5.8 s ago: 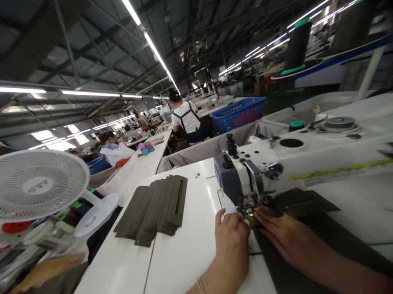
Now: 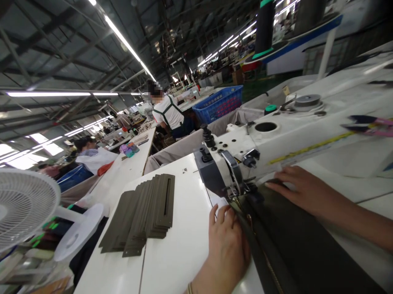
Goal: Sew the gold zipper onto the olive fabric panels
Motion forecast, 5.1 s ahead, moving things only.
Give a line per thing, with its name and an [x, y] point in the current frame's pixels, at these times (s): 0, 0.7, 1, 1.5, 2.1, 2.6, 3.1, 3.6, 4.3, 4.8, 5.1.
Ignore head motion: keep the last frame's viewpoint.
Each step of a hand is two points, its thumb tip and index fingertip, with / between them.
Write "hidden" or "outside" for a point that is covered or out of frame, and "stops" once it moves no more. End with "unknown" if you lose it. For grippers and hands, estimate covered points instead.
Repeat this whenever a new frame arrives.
olive fabric panel with gold zipper: [292, 245] [283, 236] [286, 238] [292, 240] [287, 233] [275, 216] [275, 214] [273, 211] [272, 210] [275, 212] [275, 208]
left hand: [243, 234]/[246, 224] [234, 226]/[242, 211] [242, 221]/[247, 216] [244, 221]/[248, 218] [246, 229]/[249, 224] [241, 213]/[241, 214] [247, 227]/[249, 225] [246, 221]/[247, 221] [245, 222]/[246, 223] [244, 231]/[249, 225] [246, 230]/[249, 225]
right hand: [267, 180]/[273, 185] [252, 211]/[233, 201] [254, 214]/[237, 209] [254, 211]/[240, 205] [257, 222]/[246, 217] [247, 208]/[239, 201] [246, 207]/[243, 204] [245, 202]/[243, 203] [242, 191]/[246, 200] [272, 248]/[254, 237] [270, 243]/[252, 237]

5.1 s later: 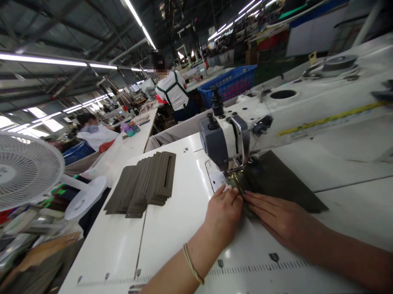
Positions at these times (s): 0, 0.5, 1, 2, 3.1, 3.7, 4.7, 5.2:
olive fabric panel with gold zipper: [270, 184] [263, 175] [261, 176] [255, 172] [253, 170] [267, 170] [263, 185] [282, 199]
left hand: [239, 201]/[243, 198] [233, 186]/[236, 188] [235, 199]/[238, 197] [232, 189]/[234, 185] [229, 184]/[232, 184] [242, 201]/[240, 194] [221, 199]/[216, 210] [312, 236]/[311, 211]
right hand: [261, 211]/[244, 207] [250, 193]/[236, 190] [261, 199]/[242, 194] [246, 183]/[235, 180] [241, 178]/[236, 182] [269, 192]/[260, 191] unknown

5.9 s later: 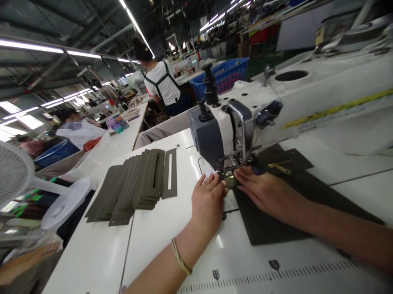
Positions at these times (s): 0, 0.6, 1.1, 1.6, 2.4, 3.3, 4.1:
olive fabric panel with gold zipper: [292, 200] [280, 197] [278, 192] [278, 193] [278, 195] [280, 196] [322, 237]
left hand: [225, 186]/[228, 183] [227, 187]/[229, 184] [226, 180]/[227, 182] [224, 181]/[226, 184] [222, 180]/[225, 185] [221, 180]/[226, 185] [251, 236]/[248, 215]
right hand: [244, 184]/[234, 178] [242, 178]/[234, 180] [238, 175]/[233, 178] [236, 176]/[234, 180] [237, 174]/[232, 180] [241, 172]/[228, 179] [264, 256]/[271, 213]

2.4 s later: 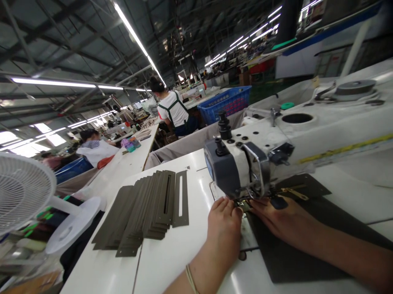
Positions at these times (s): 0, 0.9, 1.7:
olive fabric panel with gold zipper: [307, 233] [310, 235] outside
left hand: [239, 209]/[242, 215] [238, 210]/[244, 215] [282, 288]/[274, 257]
right hand: [255, 204]/[250, 211] [259, 202]/[246, 209] outside/[303, 257]

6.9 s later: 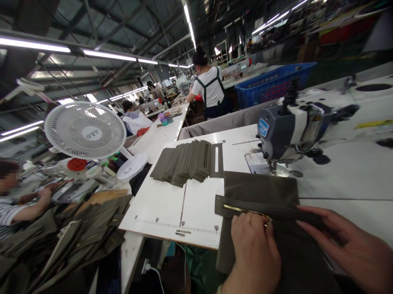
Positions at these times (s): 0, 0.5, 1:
olive fabric panel with gold zipper: [270, 233] [267, 239] [270, 244]
left hand: [260, 225]/[267, 225] [229, 214]/[234, 218] [223, 211]/[217, 196]
right hand: [303, 224]/[301, 211] [300, 220]/[297, 209] [296, 214]/[302, 215]

